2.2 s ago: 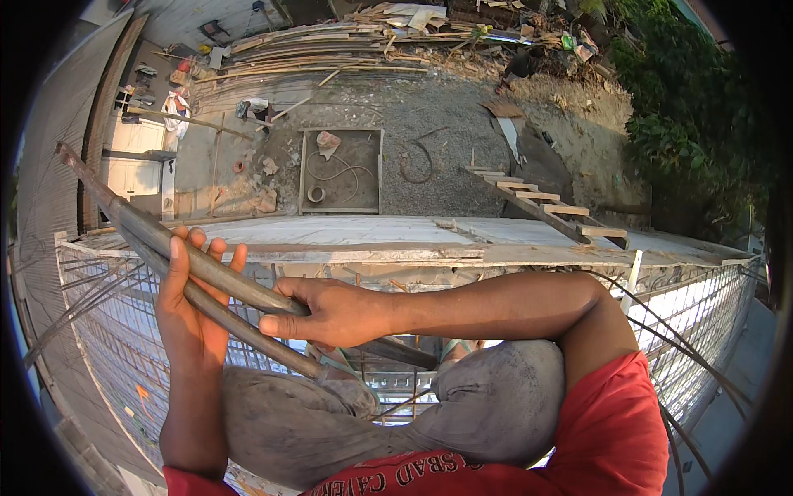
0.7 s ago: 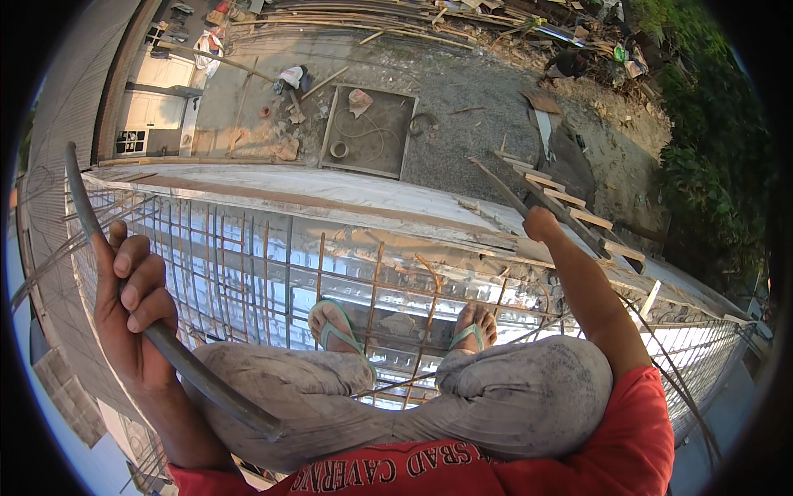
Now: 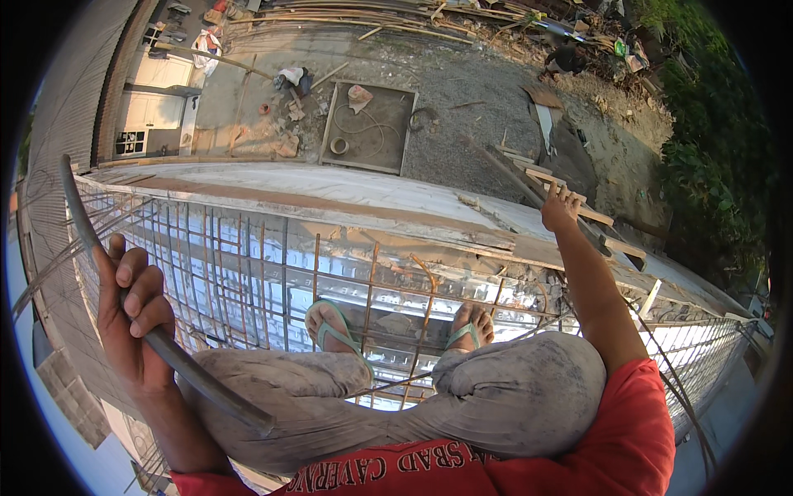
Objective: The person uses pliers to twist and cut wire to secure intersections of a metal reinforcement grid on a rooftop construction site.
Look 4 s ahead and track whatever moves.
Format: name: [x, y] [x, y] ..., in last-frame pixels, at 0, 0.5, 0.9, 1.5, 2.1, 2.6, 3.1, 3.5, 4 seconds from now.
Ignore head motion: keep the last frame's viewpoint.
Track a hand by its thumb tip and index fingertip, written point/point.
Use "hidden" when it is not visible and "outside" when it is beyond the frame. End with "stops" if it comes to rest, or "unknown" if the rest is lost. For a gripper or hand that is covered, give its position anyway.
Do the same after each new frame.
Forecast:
plain gray metal pipe: [134, 316] [198, 258] [274, 215] [530, 190] hidden hidden hidden hidden hidden
left hand: [97, 260]/[121, 238] [180, 250]/[224, 235] [321, 349]/[302, 265] [310, 392]/[304, 308] outside outside [426, 437]/[434, 410] [444, 429]/[448, 421] unknown
right hand: [550, 206]/[559, 186] [304, 338]/[294, 293] [376, 252]/[381, 224] [528, 187]/[543, 165] [533, 199]/[540, 189] [526, 203]/[530, 200] [502, 257]/[499, 244] outside/[470, 478] outside

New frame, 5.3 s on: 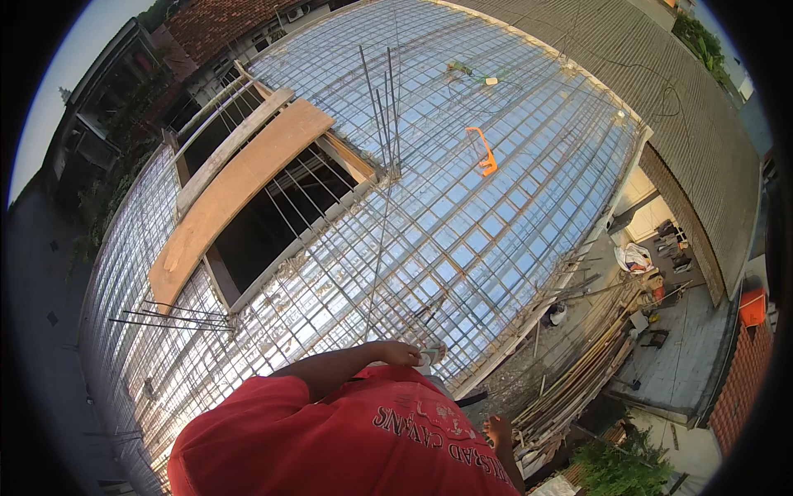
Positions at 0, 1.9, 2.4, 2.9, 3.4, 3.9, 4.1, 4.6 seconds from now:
right hand: [490, 419]/[489, 421] [222, 272]/[226, 272] [202, 330]/[208, 329] [171, 361]/[175, 357] [163, 341]/[166, 338] [119, 351]/[122, 350] [121, 370]/[125, 369] [121, 387]/[124, 385]

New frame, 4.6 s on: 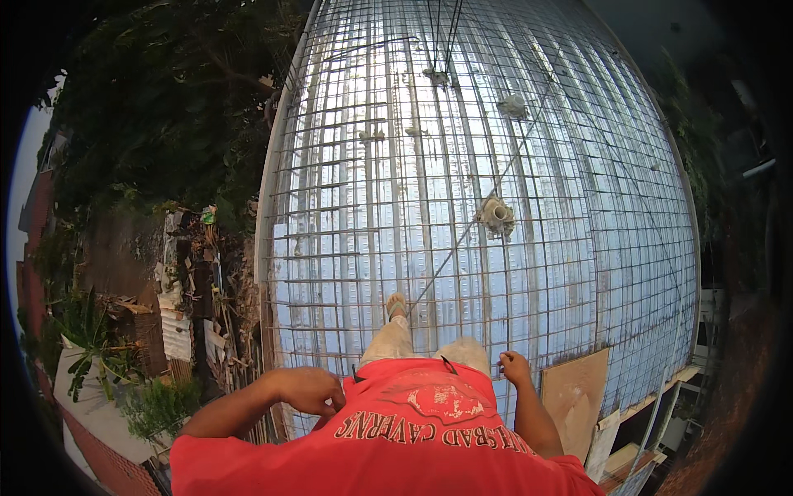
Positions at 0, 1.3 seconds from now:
left hand: [332, 414]/[338, 410] [333, 150]/[334, 158]
right hand: [501, 356]/[500, 357] [431, 80]/[435, 85]

